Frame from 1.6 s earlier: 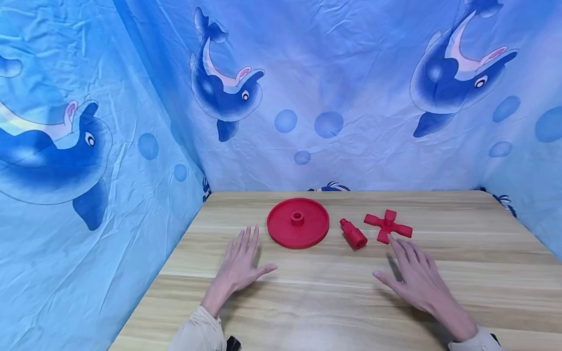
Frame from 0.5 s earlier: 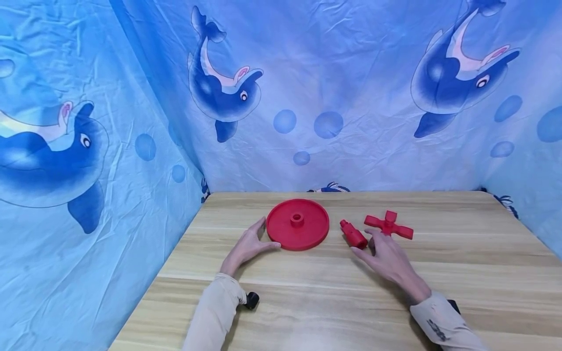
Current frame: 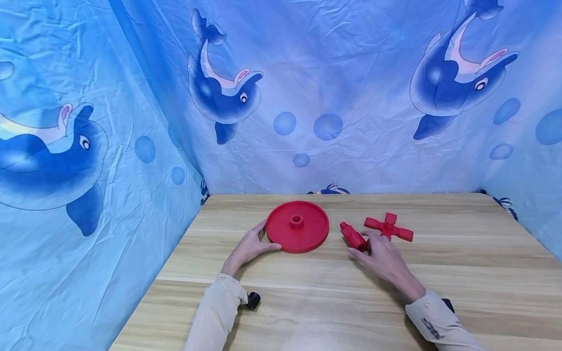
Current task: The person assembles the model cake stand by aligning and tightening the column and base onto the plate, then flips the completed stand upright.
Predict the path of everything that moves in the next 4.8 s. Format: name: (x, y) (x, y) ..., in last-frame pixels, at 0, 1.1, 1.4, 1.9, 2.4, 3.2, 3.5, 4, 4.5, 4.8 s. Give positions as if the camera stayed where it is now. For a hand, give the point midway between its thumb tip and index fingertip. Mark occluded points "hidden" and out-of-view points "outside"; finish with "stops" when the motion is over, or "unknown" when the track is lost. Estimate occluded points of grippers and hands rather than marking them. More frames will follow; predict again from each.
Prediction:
red cylindrical column: (353, 236) (354, 229) (348, 224) (335, 219) (323, 217) (308, 216) (306, 215) (302, 214) (299, 212) (296, 212)
right hand: (353, 244) (361, 230) (354, 226) (339, 221) (325, 218) (310, 215) (308, 214) (302, 209) (296, 207) (292, 204)

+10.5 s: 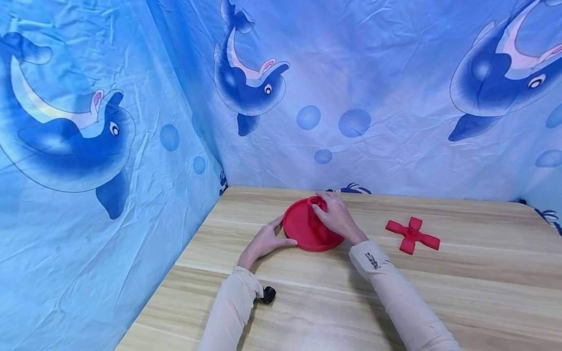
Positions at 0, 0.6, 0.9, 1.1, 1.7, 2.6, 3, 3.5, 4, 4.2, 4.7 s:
right hand: (310, 200) (309, 201) (309, 201) (310, 201) (310, 201) (309, 203) (317, 203) (340, 210) (361, 214) (370, 215) (397, 220)

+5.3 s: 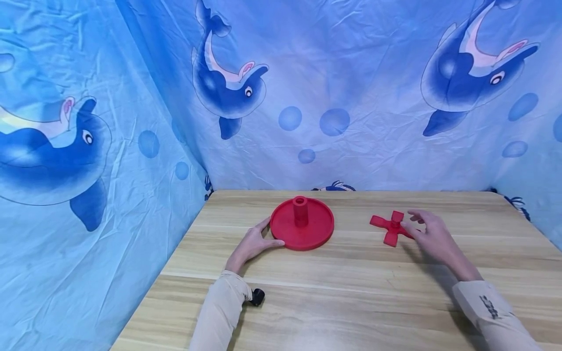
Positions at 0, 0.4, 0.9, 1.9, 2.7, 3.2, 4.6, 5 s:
red cross-shaped base: (394, 227) (394, 227) (394, 227) (395, 226) (388, 220) (380, 219) (341, 223) (332, 224)
right hand: (403, 219) (413, 223) (412, 232) (411, 234) (404, 229) (397, 227) (355, 229) (345, 229)

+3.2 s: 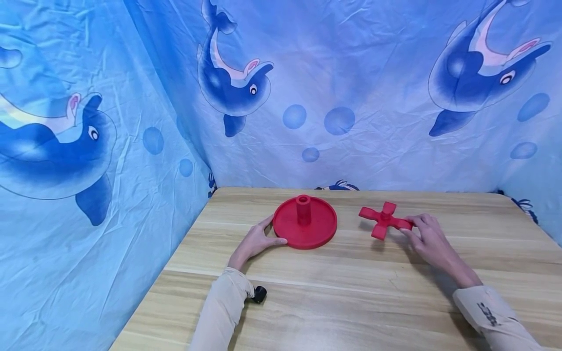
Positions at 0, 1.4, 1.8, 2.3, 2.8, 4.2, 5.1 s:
red cross-shaped base: (385, 219) (345, 223) (336, 223) (327, 223) (320, 223) (310, 218) (303, 206)
right hand: (401, 227) (359, 229) (349, 229) (340, 228) (334, 227) (320, 224) (314, 212)

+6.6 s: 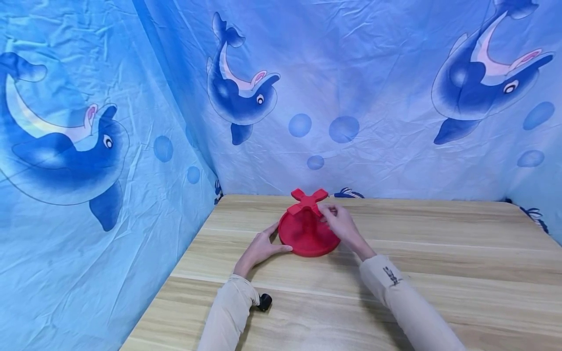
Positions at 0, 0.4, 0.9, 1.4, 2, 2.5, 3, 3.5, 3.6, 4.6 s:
right hand: (315, 209) (314, 215) (308, 219) (318, 208) (321, 204) (320, 209) (312, 217) (322, 205) stops

